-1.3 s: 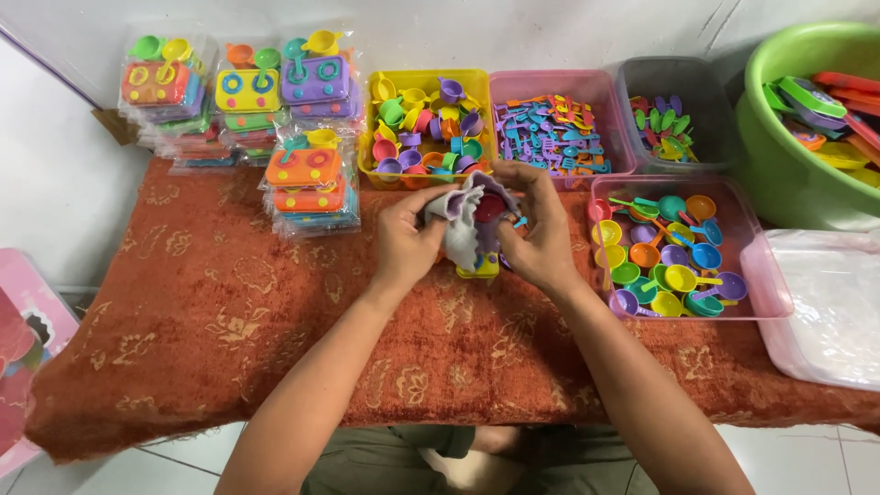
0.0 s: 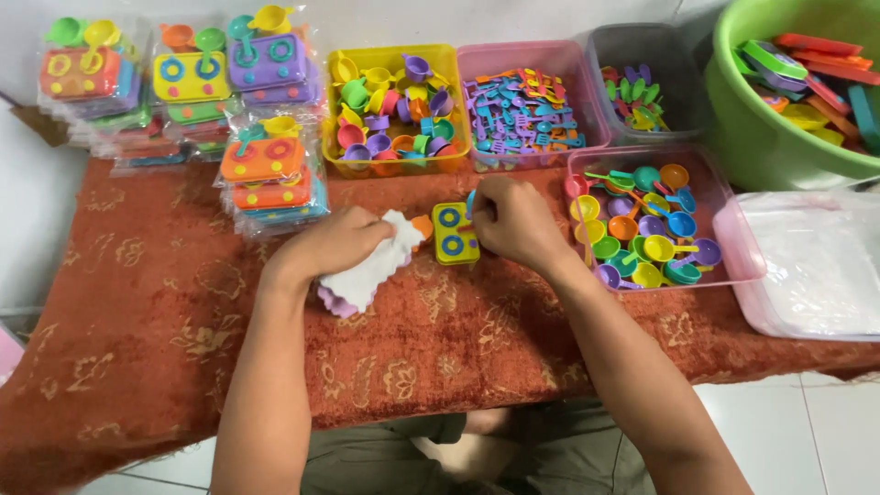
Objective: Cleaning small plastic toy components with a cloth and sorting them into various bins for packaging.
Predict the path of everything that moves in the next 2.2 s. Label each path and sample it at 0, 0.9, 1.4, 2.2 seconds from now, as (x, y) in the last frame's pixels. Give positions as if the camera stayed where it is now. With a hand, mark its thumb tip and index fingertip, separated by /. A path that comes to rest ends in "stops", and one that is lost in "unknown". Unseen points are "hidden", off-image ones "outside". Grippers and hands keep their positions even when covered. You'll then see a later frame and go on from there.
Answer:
left hand: (390, 239)/(378, 268) (377, 242)/(365, 243) (372, 210)/(387, 211) (375, 212)/(381, 224)
right hand: (485, 217)/(479, 217) (752, 191)/(739, 183) (790, 216)/(778, 200) (781, 268)/(786, 254)

